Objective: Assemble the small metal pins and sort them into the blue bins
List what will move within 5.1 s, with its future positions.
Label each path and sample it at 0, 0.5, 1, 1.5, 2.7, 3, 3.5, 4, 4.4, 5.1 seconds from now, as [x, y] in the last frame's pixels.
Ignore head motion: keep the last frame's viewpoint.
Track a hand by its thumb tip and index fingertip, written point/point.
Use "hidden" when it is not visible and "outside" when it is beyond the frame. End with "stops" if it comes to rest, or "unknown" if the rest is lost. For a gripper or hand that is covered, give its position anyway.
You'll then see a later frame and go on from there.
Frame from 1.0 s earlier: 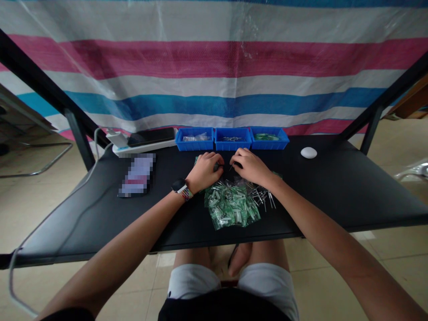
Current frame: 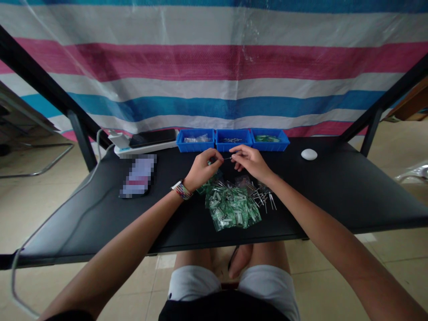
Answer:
small metal pin: [227, 159] [229, 159] [227, 157] [230, 157] [230, 158] [229, 160] [239, 140] hidden hidden hidden
small green bag of parts: hidden hidden hidden hidden hidden hidden [215, 175] [212, 172] [219, 162] [226, 152]
left hand: [222, 160]/[223, 163] [222, 160]/[222, 162] [222, 156]/[222, 163] [224, 159]/[223, 160] [226, 160]/[224, 160] [224, 162]/[224, 160] [220, 161]/[223, 159] [212, 155]/[214, 153] [216, 150]/[217, 156] [228, 157]/[223, 161]
right hand: [231, 157]/[231, 154] [231, 155]/[235, 161] [230, 158]/[234, 156] [232, 153]/[237, 162] [232, 155]/[234, 156] [232, 162]/[236, 159] [244, 140]/[244, 142] [222, 178]/[214, 174] [228, 160]/[226, 163] [231, 154]/[233, 157]

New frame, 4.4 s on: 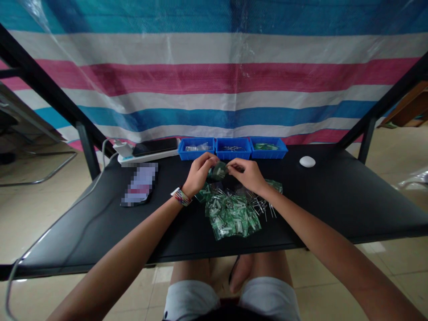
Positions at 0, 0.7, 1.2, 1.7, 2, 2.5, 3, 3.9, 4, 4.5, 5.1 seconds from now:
small green bag of parts: [219, 170] [225, 160] [229, 156] [226, 163] [227, 164] [227, 160] [224, 163] [273, 129] [272, 134] [261, 145] [265, 146]
small clear bag of parts: hidden [217, 188] [217, 188] [217, 188] [217, 188] [217, 188] [217, 188] [217, 188] [217, 188] [217, 189] [221, 179]
left hand: [215, 159]/[217, 165] [227, 165]/[222, 170] [220, 157]/[216, 176] [225, 164]/[221, 170] [226, 164]/[223, 169] [218, 158]/[217, 176] [222, 161]/[221, 168] [222, 164]/[224, 163] [221, 164]/[223, 164] [219, 184]/[222, 182] [223, 183]/[228, 174]
right hand: [227, 168]/[226, 170] [230, 162]/[232, 165] [234, 158]/[236, 160] [235, 159]/[233, 154] [232, 161]/[233, 162] [231, 163]/[233, 164] [235, 163]/[230, 155] [276, 136]/[271, 127] [278, 141]/[272, 132] [265, 151]/[260, 140] [251, 158]/[243, 153]

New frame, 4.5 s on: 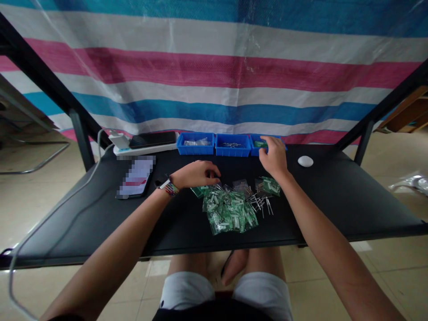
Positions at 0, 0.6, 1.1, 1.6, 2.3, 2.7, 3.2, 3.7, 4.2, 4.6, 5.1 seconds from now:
small clear bag of parts: [215, 185] [219, 175] [221, 161] [224, 162] [226, 161] [224, 159] [226, 156] [212, 142] [203, 142] [198, 142] [199, 142]
left hand: [217, 180]/[220, 178] [221, 179]/[227, 171] [226, 162]/[217, 145] [223, 155]/[221, 170] [222, 156]/[221, 167] [220, 152]/[223, 167] [225, 158]/[224, 166] [211, 149]/[208, 150] [198, 145]/[203, 143] [201, 148]/[206, 146] [203, 148]/[205, 149]
right hand: [264, 149]/[260, 138] [250, 156]/[242, 150] [221, 166]/[224, 164] [231, 163]/[228, 166] [229, 160]/[231, 161] [231, 160]/[228, 161] [231, 159]/[230, 155] [235, 157]/[233, 155] [241, 178]/[236, 179] [244, 184]/[242, 187] [245, 183]/[244, 184]

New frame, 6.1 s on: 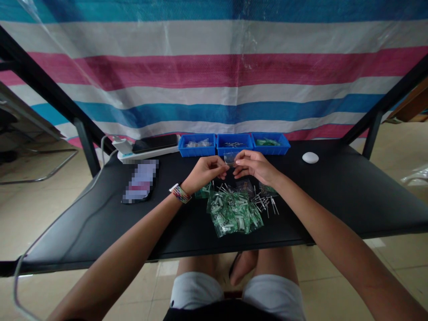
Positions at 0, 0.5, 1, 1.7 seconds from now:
left hand: [232, 169]/[226, 171] [227, 168]/[220, 171] [224, 157]/[224, 173] [227, 161]/[225, 167]

